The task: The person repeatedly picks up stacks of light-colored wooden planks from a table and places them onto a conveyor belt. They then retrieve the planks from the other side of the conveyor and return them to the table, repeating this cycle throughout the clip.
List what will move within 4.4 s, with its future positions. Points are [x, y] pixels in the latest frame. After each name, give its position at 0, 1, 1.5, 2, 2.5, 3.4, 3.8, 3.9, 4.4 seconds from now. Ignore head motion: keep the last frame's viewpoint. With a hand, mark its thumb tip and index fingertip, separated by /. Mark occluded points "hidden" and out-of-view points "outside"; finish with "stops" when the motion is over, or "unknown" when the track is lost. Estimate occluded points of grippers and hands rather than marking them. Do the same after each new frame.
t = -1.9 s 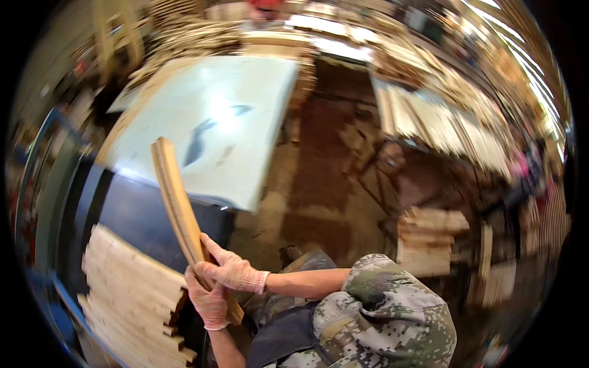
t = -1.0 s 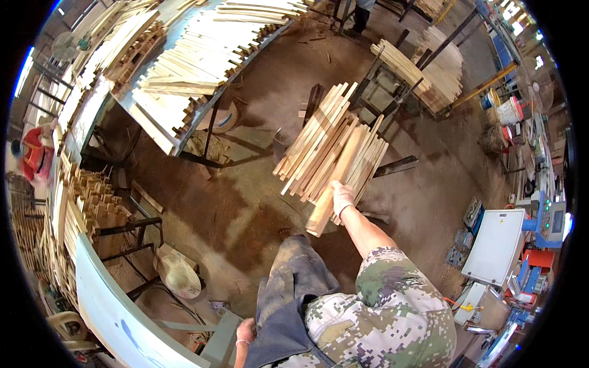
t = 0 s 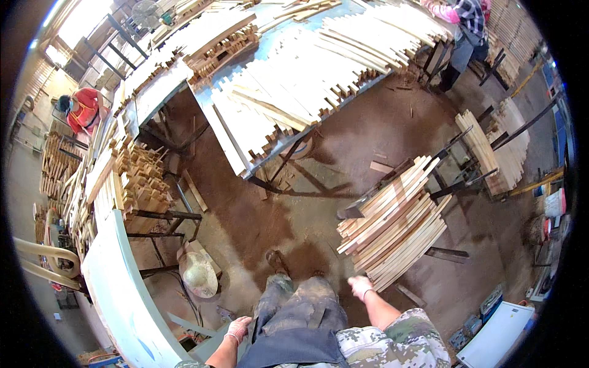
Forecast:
small bundle of wooden slats: [269, 109] [267, 106] [268, 101] [272, 104] [369, 155] [401, 244] [406, 245] [401, 245] hidden
left hand: [251, 319]/[251, 317] [215, 267]/[218, 270] [226, 266]/[229, 270] [218, 254]/[220, 255] [226, 231]/[226, 234] [214, 238]/[217, 236] [243, 213]/[243, 214] [244, 211]/[243, 212] [237, 163]/[234, 168]
right hand: [349, 280]/[351, 284] [279, 134]/[293, 108] [287, 118]/[295, 108] [278, 120]/[288, 121] [354, 173]/[356, 181] [385, 255]/[391, 262] [381, 265]/[382, 270] [370, 273]/[371, 277] [329, 234]/[328, 237]

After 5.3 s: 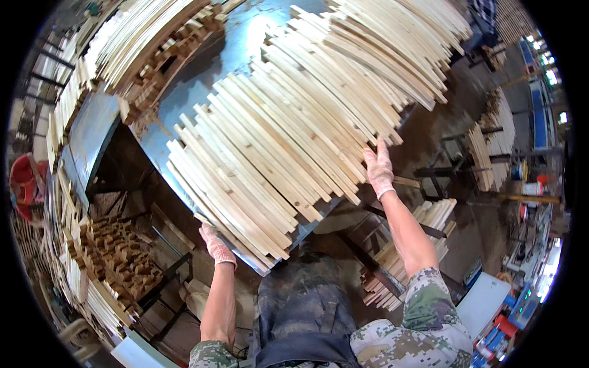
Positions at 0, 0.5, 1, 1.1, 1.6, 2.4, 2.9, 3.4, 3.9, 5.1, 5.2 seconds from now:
wide batch of pale wooden slats: [267, 166] [252, 165] [247, 179] [248, 192] [265, 225] [197, 278] outside outside outside outside outside
left hand: [204, 223]/[202, 222] [182, 215]/[199, 211] [186, 214]/[200, 212] [192, 226]/[203, 222] [212, 259]/[220, 248] [187, 332]/[182, 318] outside outside outside outside outside
right hand: [368, 149]/[381, 137] [357, 166]/[359, 155] [329, 155]/[334, 134] [334, 175]/[339, 153] [344, 226]/[342, 213] [282, 235]/[270, 213] [151, 346]/[147, 322] [156, 357]/[155, 355] outside outside outside

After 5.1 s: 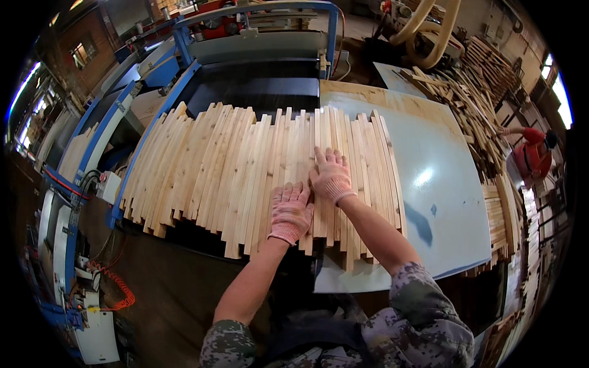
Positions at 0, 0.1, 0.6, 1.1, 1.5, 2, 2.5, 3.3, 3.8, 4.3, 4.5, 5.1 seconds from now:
wide batch of pale wooden slats: [313, 179] [311, 182] [276, 182] [268, 182] [268, 182] [268, 182] [268, 182] [268, 182] [268, 182] hidden hidden hidden
narrow batch of pale wooden slats: hidden hidden [373, 186] [361, 181] [357, 177] [360, 186] [359, 182] [357, 181] [361, 179] [364, 177] [364, 175] [361, 182]
left hand: [309, 206]/[304, 188] [310, 206]/[304, 186] [304, 210]/[301, 192] [138, 199]/[118, 190] [113, 196]/[101, 186] [174, 263]/[186, 260] [212, 306]/[213, 306] [218, 303]/[222, 300] [224, 304]/[227, 300] [233, 296]/[237, 290] [234, 293]/[236, 286] [230, 290]/[234, 286]
right hand: [313, 171]/[320, 148] [312, 167]/[318, 146] [332, 170]/[342, 148] [329, 193]/[338, 163] [329, 192]/[344, 166] [323, 194]/[343, 168] [329, 193]/[344, 169] [332, 192]/[346, 168] [336, 191]/[349, 167] [343, 189]/[354, 166] [343, 188]/[352, 165] [338, 191]/[345, 168]

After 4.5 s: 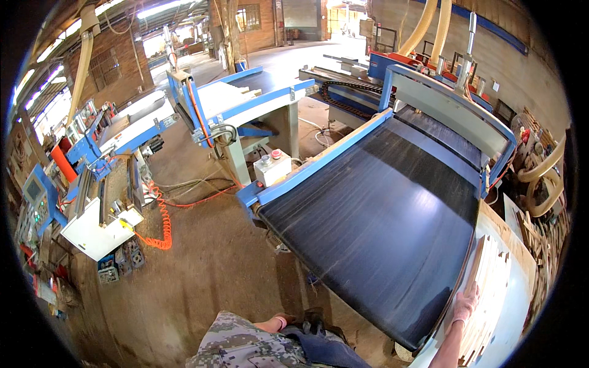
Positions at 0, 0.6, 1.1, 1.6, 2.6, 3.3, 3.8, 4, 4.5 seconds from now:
narrow batch of pale wooden slats: [485, 294] [483, 299] [487, 302] [476, 302] [368, 215] [362, 203] hidden hidden hidden
left hand: [292, 323]/[296, 318] [292, 319]/[296, 318] [346, 297]/[350, 307] [437, 325]/[444, 307] [299, 259]/[289, 243] [280, 322]/[275, 324] [347, 308]/[346, 305] [350, 353]/[352, 352] outside
right hand: [461, 297]/[477, 283] [459, 297]/[473, 283] [463, 292]/[480, 281] [497, 314]/[495, 318] [383, 239]/[386, 242] [343, 321]/[335, 321] outside outside outside

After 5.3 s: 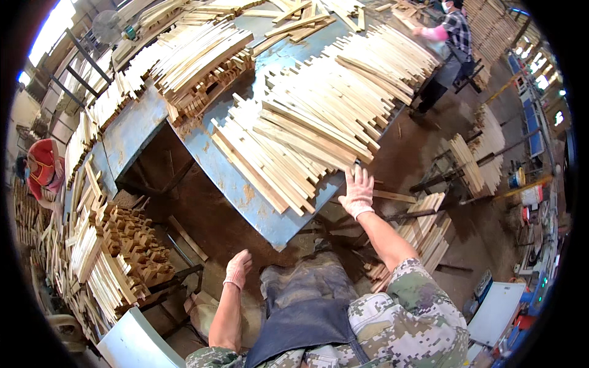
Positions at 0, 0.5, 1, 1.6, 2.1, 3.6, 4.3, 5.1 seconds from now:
small bundle of wooden slats: [313, 136] [307, 134] [318, 136] [406, 185] [435, 275] [425, 270] [420, 273] hidden
left hand: [245, 251]/[247, 255] [316, 158]/[315, 162] [320, 160]/[314, 163] [306, 243]/[305, 237] [298, 266]/[297, 257] [303, 286]/[293, 285] [293, 275]/[288, 273] [269, 206]/[253, 209]
right hand: [340, 199]/[350, 167] [348, 170]/[345, 142] [321, 145]/[320, 124] [401, 208]/[414, 191] [423, 283]/[441, 282] [414, 278]/[421, 277] [385, 295]/[392, 300] [365, 176]/[378, 166]

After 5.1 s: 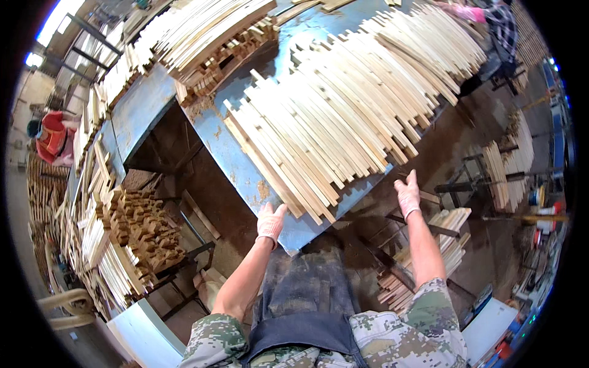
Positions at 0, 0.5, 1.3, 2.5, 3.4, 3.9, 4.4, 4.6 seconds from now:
wide batch of pale wooden slats: [308, 143] [306, 143] [271, 164] [238, 222] outside outside outside outside
left hand: [286, 204]/[269, 203] [288, 193]/[281, 193] [242, 193]/[231, 189] [236, 277]/[224, 261] outside outside outside outside
right hand: [396, 181]/[411, 170] [397, 172]/[397, 163] [328, 147]/[339, 149] [308, 188]/[310, 180] outside/[208, 363] outside/[192, 367] outside outside

